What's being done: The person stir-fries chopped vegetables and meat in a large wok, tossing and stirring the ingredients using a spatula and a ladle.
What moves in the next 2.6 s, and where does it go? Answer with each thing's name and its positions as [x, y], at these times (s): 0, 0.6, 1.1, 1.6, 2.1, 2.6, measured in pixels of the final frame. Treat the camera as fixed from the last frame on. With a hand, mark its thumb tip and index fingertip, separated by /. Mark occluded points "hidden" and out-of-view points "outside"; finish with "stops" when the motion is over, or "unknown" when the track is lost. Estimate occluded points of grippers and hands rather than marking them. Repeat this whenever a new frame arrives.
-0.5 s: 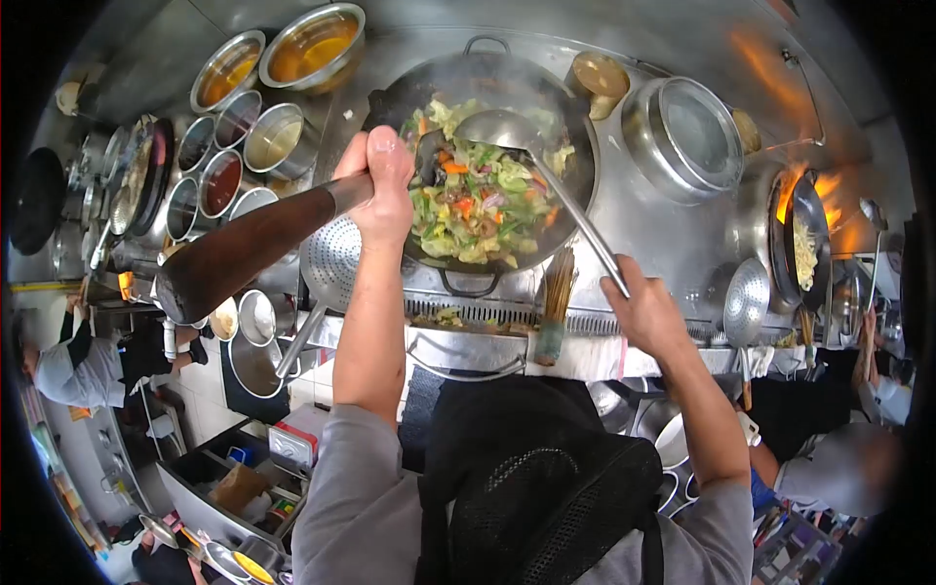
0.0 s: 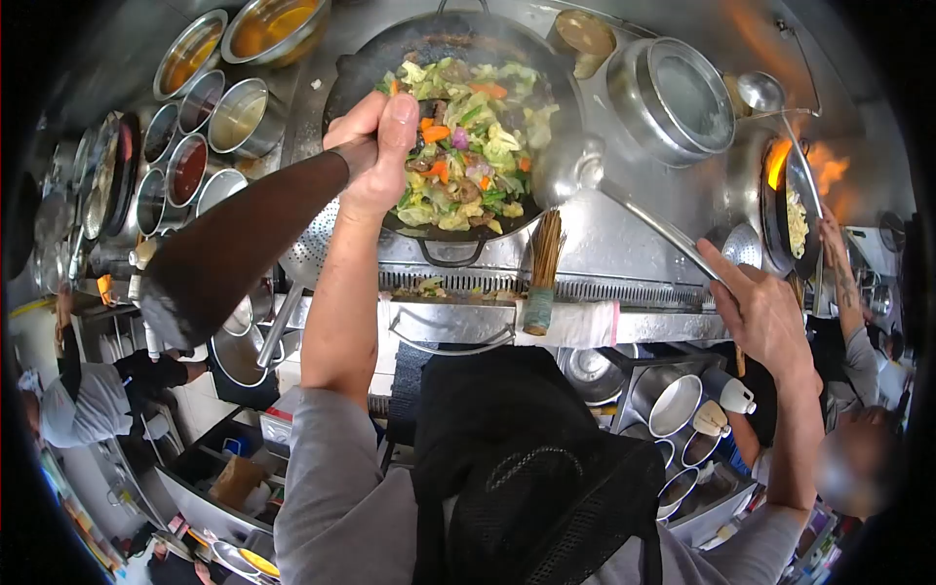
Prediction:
long wooden-handled spatula: [348, 161] [425, 223] [285, 159] [315, 91] [311, 156] [348, 165]
long steel ladle: [651, 222] [573, 197] [557, 94] [502, 142] [547, 159] [649, 224]
left hand: [404, 100]/[383, 142] [463, 152]/[450, 180] [269, 114]/[296, 138] [318, 53]/[330, 80] [343, 87]/[339, 131] [394, 107]/[374, 148]
right hand: [721, 288]/[708, 240] [611, 254]/[608, 215] [586, 143]/[586, 120] [514, 137]/[512, 153] [588, 235]/[587, 201] [702, 294]/[695, 243]

